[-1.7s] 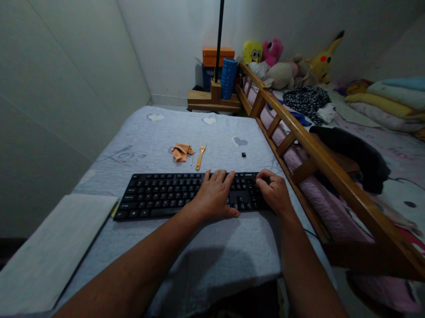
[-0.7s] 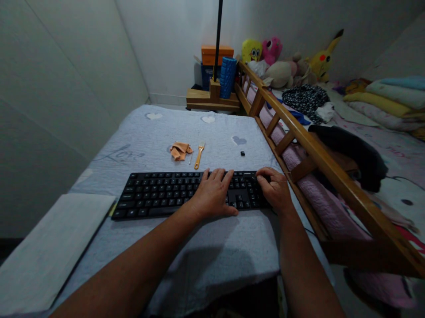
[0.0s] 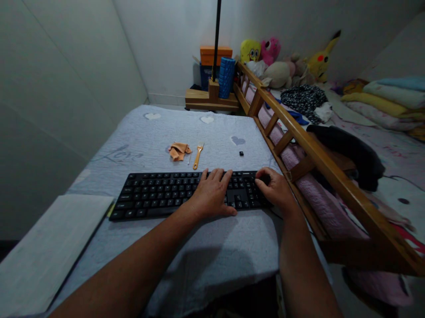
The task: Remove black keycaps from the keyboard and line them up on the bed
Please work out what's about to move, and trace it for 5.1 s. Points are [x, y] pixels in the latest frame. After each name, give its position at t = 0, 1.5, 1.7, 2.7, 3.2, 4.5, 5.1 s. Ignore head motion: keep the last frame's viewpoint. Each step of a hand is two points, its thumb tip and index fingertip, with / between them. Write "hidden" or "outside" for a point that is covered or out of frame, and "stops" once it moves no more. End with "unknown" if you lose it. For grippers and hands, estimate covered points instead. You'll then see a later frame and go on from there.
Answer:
wire keycap puller with black handle: [266, 178] [267, 169] [267, 170] [258, 174] [264, 175] [255, 150] [253, 151]
left hand: [236, 212]/[233, 172] [235, 212]/[234, 173] [236, 212]/[233, 174] [243, 184]/[242, 182] [244, 184]/[243, 181] [245, 187]/[236, 171] [244, 189]/[236, 173]
right hand: [258, 179]/[257, 179] [258, 174]/[257, 174] [257, 174]/[257, 174] [247, 178]/[248, 177] [257, 173]/[250, 177] [249, 154]/[247, 152] [248, 156]/[245, 153]

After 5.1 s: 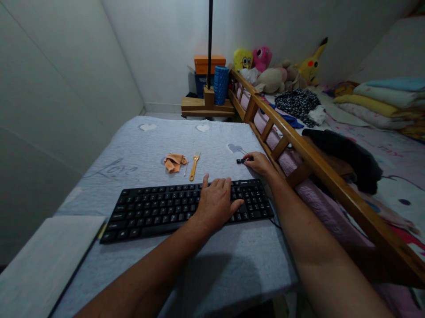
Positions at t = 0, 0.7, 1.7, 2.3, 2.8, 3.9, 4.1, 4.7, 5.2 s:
wire keycap puller with black handle: [250, 158] [269, 160] [272, 182] [267, 186] [267, 186] [269, 186] [273, 186] [270, 185] [268, 183]
right hand: [245, 163]/[242, 160] [270, 153]/[265, 160] [263, 185]/[260, 187] [263, 189]/[258, 192] [262, 189]/[257, 193] [264, 190]/[261, 192] [267, 189]/[263, 191] [264, 188]/[260, 189] [260, 188]/[259, 186]

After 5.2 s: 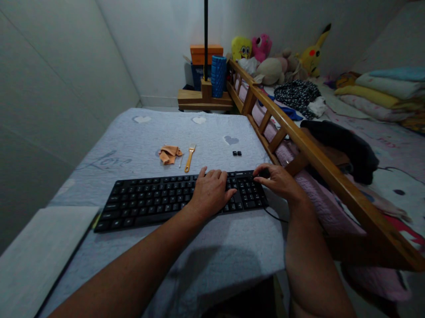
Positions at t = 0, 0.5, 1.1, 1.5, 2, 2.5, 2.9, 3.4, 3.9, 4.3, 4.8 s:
wire keycap puller with black handle: [264, 173] [261, 168] [257, 169] [251, 171] [259, 169] [251, 178] [256, 162] [253, 151] [252, 151] [251, 151] [255, 147]
black keycap: hidden hidden hidden hidden hidden hidden [242, 165] [244, 152] stops
left hand: [235, 190]/[227, 180] [235, 191]/[227, 181] [236, 187]/[233, 174] [236, 186]/[235, 181] [236, 185]/[236, 180] [237, 183]/[236, 178] [240, 188]/[235, 174] [247, 214]/[237, 175] stops
right hand: [255, 179]/[254, 176] [253, 174]/[253, 175] [246, 175]/[247, 175] [240, 179]/[239, 178] [248, 172]/[244, 178] [241, 182]/[236, 180] [246, 168]/[245, 166] [247, 155]/[245, 154] [245, 155]/[243, 152] [246, 155]/[242, 153] [249, 151]/[248, 151]

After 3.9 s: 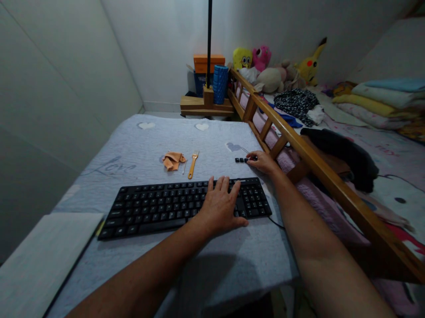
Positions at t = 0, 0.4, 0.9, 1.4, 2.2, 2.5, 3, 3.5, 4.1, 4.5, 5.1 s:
wire keycap puller with black handle: [254, 158] [253, 158] [257, 154] [271, 168] [272, 184] [272, 184] [274, 185] [274, 184] [273, 185] [272, 182] [273, 177]
right hand: [248, 162]/[245, 159] [248, 162]/[244, 160] [251, 158]/[250, 158] [268, 164]/[264, 171] [265, 186]/[264, 188] [265, 186]/[260, 189] [267, 186]/[259, 187] [266, 185]/[263, 188] [264, 188]/[263, 186] [262, 185]/[260, 184] [262, 182]/[261, 183]

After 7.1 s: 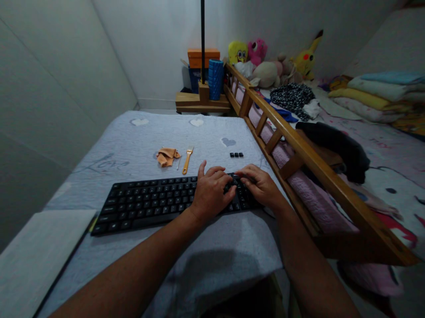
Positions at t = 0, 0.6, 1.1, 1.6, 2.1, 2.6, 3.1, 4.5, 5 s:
wire keycap puller with black handle: [250, 180] [258, 162] [253, 150] [251, 151] [251, 152] [256, 150] [268, 153] [253, 182] [253, 182]
black keycap: hidden [245, 165] [247, 153] stops
left hand: [235, 186]/[234, 184] [240, 196]/[231, 173] [239, 215]/[232, 175] [238, 214]/[232, 175] unknown
right hand: [242, 179]/[235, 178] [248, 168]/[246, 165] [250, 155]/[247, 153] [247, 156]/[245, 154] [247, 156]/[245, 153] [251, 151]/[251, 152] [276, 139]/[265, 152] [242, 186]/[245, 186] [243, 184]/[246, 188]

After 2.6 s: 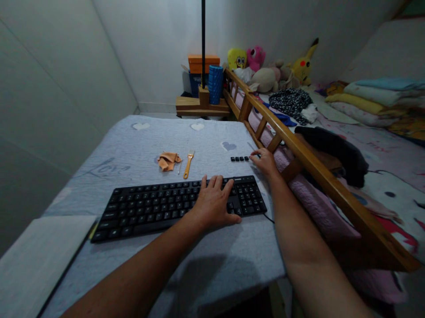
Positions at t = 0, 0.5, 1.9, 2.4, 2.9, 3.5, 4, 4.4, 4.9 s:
wire keycap puller with black handle: [257, 154] [269, 157] [255, 186] [255, 187] [255, 186] [256, 186] [254, 190] [257, 187] [256, 186]
right hand: [251, 155]/[252, 156] [277, 144]/[267, 156] [244, 191]/[247, 191] [245, 189]/[247, 193] [246, 188]/[246, 192] [246, 187]/[243, 192] [247, 193]/[246, 195] [251, 191]/[250, 192] [249, 189]/[248, 191]

